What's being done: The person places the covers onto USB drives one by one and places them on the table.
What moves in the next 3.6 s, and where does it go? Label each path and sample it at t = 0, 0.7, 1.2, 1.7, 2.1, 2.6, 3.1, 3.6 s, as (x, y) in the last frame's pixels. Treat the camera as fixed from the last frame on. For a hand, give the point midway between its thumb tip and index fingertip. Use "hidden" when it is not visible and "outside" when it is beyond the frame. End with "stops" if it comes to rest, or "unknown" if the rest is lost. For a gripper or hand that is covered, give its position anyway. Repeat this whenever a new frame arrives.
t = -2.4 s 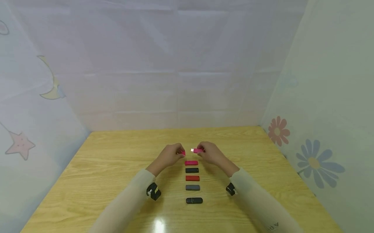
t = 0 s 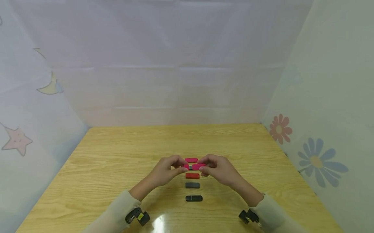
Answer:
pink USB drive: (198, 167) (198, 168) (196, 168) (196, 168) (196, 169) (196, 165) (195, 156) (194, 152)
small pink USB cover: (186, 167) (188, 168) (188, 169) (189, 168) (189, 169) (188, 165) (188, 156) (187, 152)
left hand: (191, 169) (193, 170) (193, 171) (193, 171) (193, 172) (193, 166) (193, 159) (193, 154)
right hand: (202, 167) (202, 168) (201, 169) (200, 170) (199, 170) (200, 167) (201, 159) (200, 154)

